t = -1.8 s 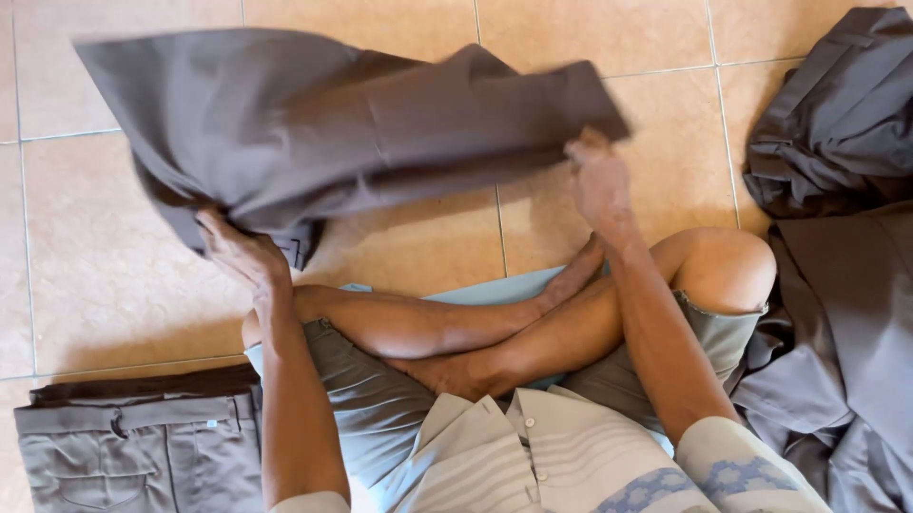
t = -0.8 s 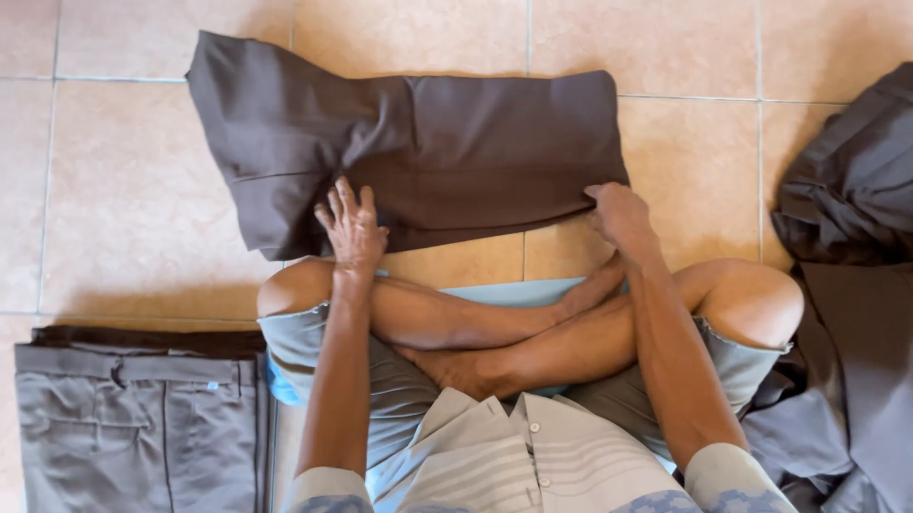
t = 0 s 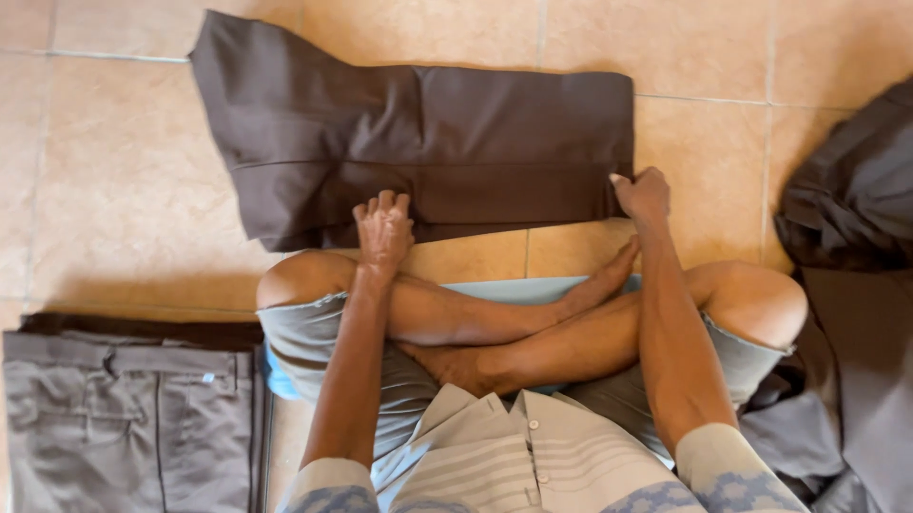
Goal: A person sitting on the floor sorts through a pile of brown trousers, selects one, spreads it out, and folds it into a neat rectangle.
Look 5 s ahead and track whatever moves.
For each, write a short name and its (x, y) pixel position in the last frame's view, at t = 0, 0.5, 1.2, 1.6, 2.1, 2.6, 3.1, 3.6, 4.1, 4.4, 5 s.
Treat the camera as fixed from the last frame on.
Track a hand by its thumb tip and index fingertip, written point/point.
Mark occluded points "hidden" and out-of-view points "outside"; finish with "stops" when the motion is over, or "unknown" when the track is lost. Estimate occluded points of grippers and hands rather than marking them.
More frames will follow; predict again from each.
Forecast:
brown trousers: (414, 145) (409, 149) (415, 157) (433, 156) (441, 159) (439, 158) (463, 162) (406, 155) (402, 152) (386, 156) (357, 151)
left hand: (409, 228)/(404, 205) (415, 225)/(414, 216) (424, 231)/(411, 224) (408, 226)/(384, 186) (414, 232)/(403, 215) (279, 188)/(254, 223) (353, 180)/(349, 183) (393, 199)/(372, 174) (452, 224)/(450, 220) (449, 250)/(452, 215) (458, 247)/(454, 210)
right hand: (620, 179)/(637, 179) (623, 167)/(630, 178) (644, 180)/(658, 179) (664, 178)/(688, 186) (665, 193)/(687, 188) (651, 206)/(673, 194) (651, 204)/(673, 192) (655, 185)/(673, 186) (674, 169)/(677, 181) (665, 159)/(668, 159) (570, 179)/(588, 166)

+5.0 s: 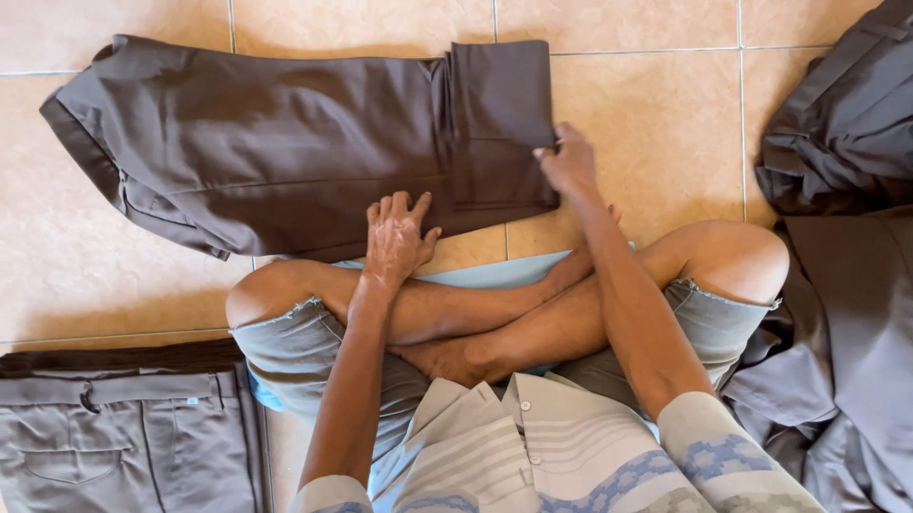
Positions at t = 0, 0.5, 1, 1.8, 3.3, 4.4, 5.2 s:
brown trousers: (317, 145) (400, 124) (400, 123) (401, 126) (404, 141) (344, 155) (348, 149)
left hand: (434, 234)/(425, 197) (416, 216)/(402, 185) (422, 214)/(406, 184) (412, 207)/(405, 191) (392, 206)/(382, 167) (419, 174)/(410, 170) (421, 173)/(410, 170)
right hand: (541, 152)/(559, 135) (576, 150)/(605, 131) (615, 144)/(616, 127) (632, 130)/(647, 128) (469, 219)/(467, 168) (471, 178)/(488, 164) (521, 182)/(513, 161)

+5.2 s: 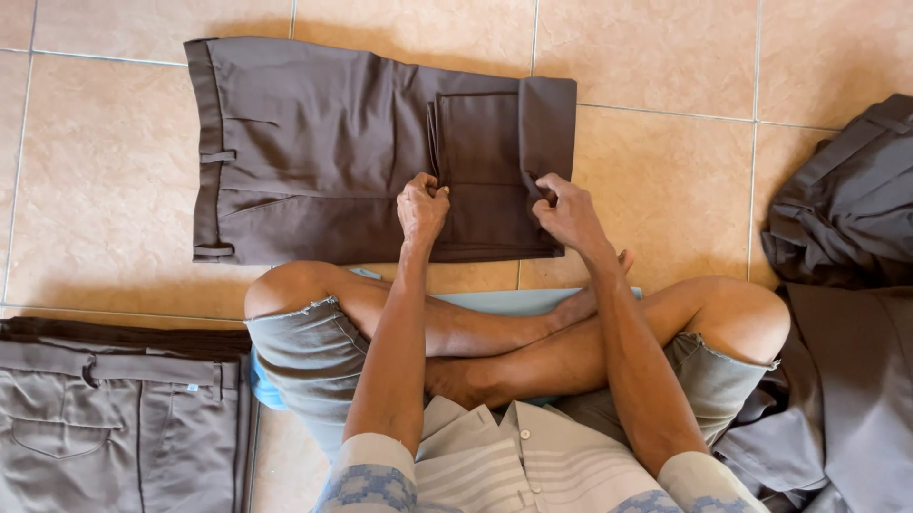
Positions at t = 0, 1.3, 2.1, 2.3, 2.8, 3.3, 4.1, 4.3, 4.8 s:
brown trousers: (382, 157) (419, 166) (371, 172) (406, 166) (416, 162) (420, 163) (410, 160) (449, 159) (469, 156)
left hand: (446, 188)/(436, 184) (500, 194)/(495, 192) (282, 202)/(275, 202) (322, 195)/(310, 193) (312, 201)/(309, 196) (328, 196)/(306, 195) (323, 180)/(316, 173) (405, 169)/(412, 171) (485, 215)/(482, 197)
right hand: (543, 207)/(537, 187) (573, 207)/(584, 211) (460, 197)/(470, 196) (500, 195)/(508, 193) (504, 194)/(520, 195) (486, 200)/(509, 165) (462, 207)/(485, 172) (469, 207)/(488, 173) (479, 183)/(487, 197)

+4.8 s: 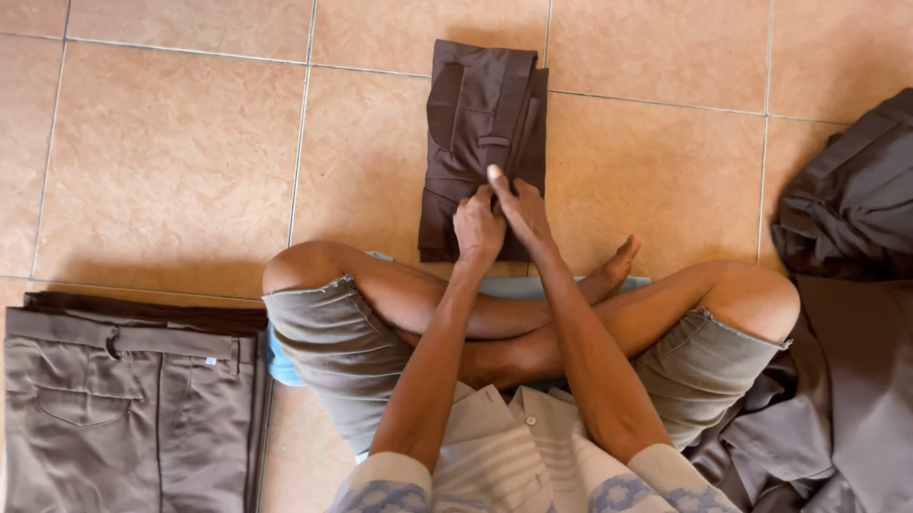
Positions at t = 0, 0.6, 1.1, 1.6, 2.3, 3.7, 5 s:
brown trousers: (482, 150) (483, 134) (463, 163) (464, 152) (480, 144) (499, 146) (467, 148)
left hand: (497, 208)/(494, 190) (546, 240)/(538, 223) (478, 280)/(474, 278) (450, 253)/(442, 215) (414, 261)/(407, 241) (402, 151)/(373, 126) (443, 187)/(387, 161)
right hand: (493, 176)/(499, 191) (468, 141)/(463, 113) (571, 189)/(588, 175) (555, 202)/(572, 203) (571, 210)/(589, 207) (523, 212)/(551, 176) (514, 186)/(548, 150)

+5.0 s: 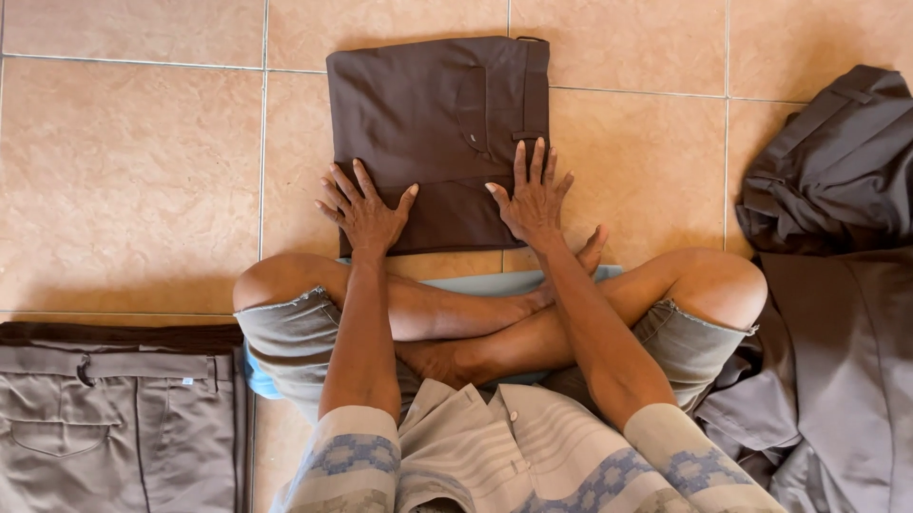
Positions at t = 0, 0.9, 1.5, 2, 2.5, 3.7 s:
brown trousers: (439, 145) (444, 148) (446, 146) (447, 149) (374, 151) (141, 490)
left hand: (416, 188)/(356, 163) (384, 183)/(343, 167) (371, 177)/(337, 182) (365, 178)/(348, 174) (268, 204)/(255, 195) outside
right hand: (490, 183)/(523, 143) (523, 173)/(551, 152) (530, 169)/(557, 177) (530, 163)/(546, 163) (481, 120)/(490, 121) (181, 360)/(172, 342)

